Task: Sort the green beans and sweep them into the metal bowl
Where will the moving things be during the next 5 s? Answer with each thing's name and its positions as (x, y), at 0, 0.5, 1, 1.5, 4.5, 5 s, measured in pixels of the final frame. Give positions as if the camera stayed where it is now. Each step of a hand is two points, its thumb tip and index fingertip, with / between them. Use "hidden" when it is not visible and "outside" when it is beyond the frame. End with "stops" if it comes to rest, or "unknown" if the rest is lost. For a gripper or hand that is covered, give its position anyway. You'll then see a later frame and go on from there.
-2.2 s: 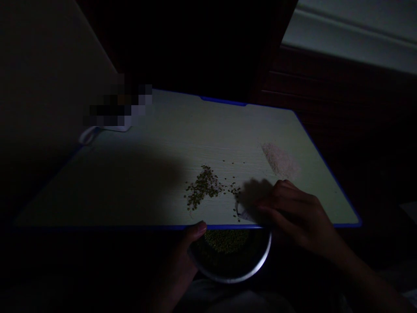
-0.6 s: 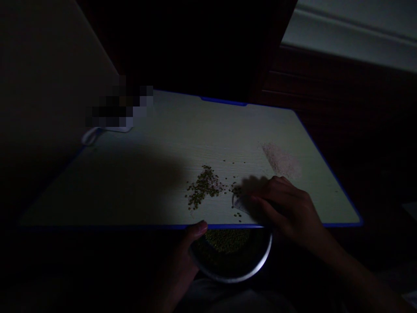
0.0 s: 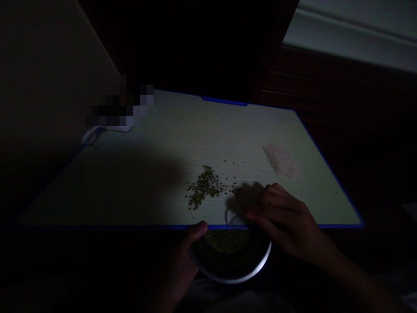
clear plastic scoop: (236, 218) (265, 179) (254, 175) (245, 154) (257, 215) (261, 200)
right hand: (255, 219)/(244, 218) (284, 186)/(277, 183) (272, 178)/(263, 175) (261, 152)/(250, 151) (273, 209)/(262, 209) (278, 198)/(270, 200)

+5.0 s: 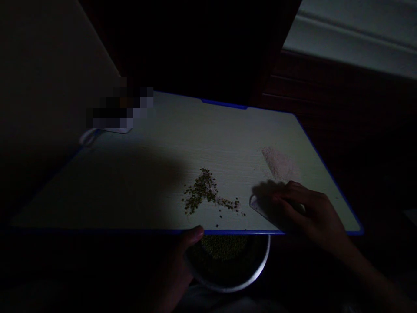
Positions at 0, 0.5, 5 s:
clear plastic scoop: (259, 204) (252, 215) (251, 211)
left hand: (201, 251)/(195, 235) (201, 236)/(199, 231) (200, 251)/(198, 233)
right hand: (276, 203)/(268, 205) (270, 212)/(260, 213) (271, 210)/(262, 210)

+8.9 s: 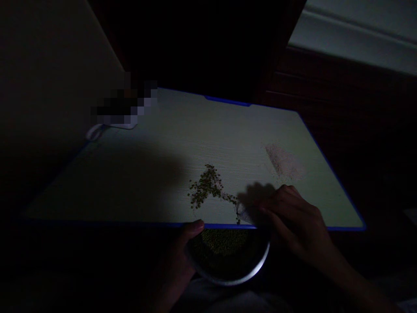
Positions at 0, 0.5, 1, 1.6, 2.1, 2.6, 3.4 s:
clear plastic scoop: (247, 211) (248, 206) (251, 184) (254, 190) (253, 204) (248, 208) (244, 212)
right hand: (268, 211)/(259, 211) (269, 206)/(260, 204) (274, 189)/(264, 184) (274, 188)/(266, 186) (279, 201)/(269, 200) (277, 210)/(264, 208) (267, 212)/(256, 208)

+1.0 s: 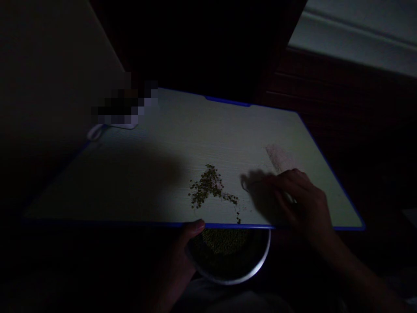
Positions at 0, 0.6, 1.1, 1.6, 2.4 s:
clear plastic scoop: (251, 183) (254, 189) (253, 204) (248, 207) (244, 211)
right hand: (274, 189)/(264, 184) (274, 188)/(266, 185) (279, 201)/(269, 200) (277, 209)/(264, 208) (267, 212)/(256, 208)

